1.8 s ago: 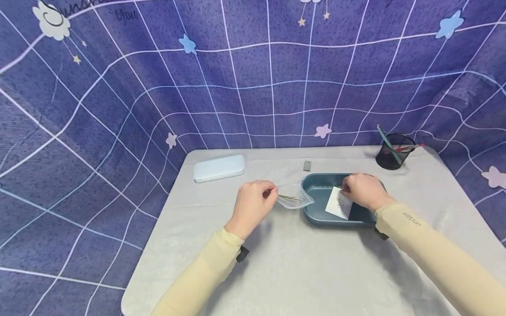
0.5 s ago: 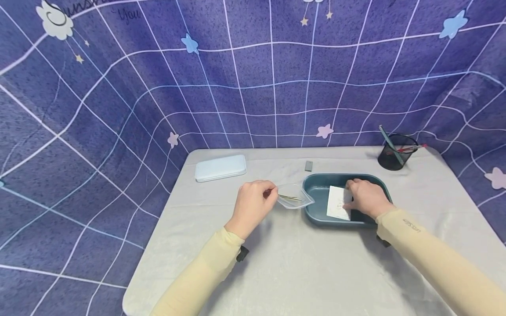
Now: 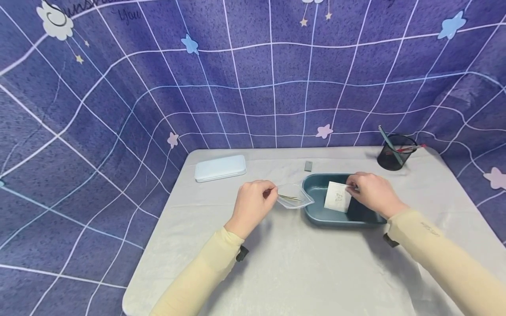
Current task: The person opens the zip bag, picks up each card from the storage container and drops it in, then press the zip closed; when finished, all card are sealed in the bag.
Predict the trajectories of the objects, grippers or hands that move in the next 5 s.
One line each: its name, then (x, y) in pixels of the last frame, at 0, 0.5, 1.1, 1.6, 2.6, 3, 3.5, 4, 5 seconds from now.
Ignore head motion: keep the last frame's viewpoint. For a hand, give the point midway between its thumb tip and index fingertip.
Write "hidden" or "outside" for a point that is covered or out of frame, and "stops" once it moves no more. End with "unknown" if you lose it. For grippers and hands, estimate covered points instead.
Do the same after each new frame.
clear plastic zip bag: (293, 197) (294, 197) (293, 198) (293, 198) (289, 198) (287, 197) (288, 197) (290, 197) (280, 195)
small white paper card: (338, 197) (335, 191) (319, 183) (308, 195) (291, 195) (288, 190) (288, 190) hidden hidden
right hand: (343, 189) (339, 189) (329, 186) (316, 196) (294, 197) (292, 197) (296, 198) (295, 191) (294, 191)

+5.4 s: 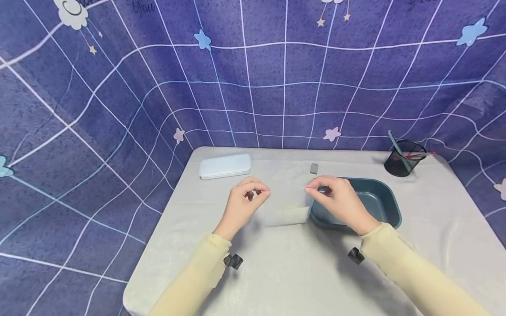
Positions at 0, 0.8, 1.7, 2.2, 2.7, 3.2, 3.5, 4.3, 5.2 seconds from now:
clear plastic zip bag: (285, 208) (283, 205) (282, 208) (283, 207) (285, 207) (285, 207) (285, 207) (286, 207) (276, 218)
left hand: (264, 192) (266, 190) (268, 190) (267, 190) (266, 189) (264, 190) (264, 190) (262, 189) (251, 190)
right hand: (302, 191) (280, 191) (272, 191) (275, 190) (284, 191) (292, 191) (298, 191) (307, 190) (294, 190)

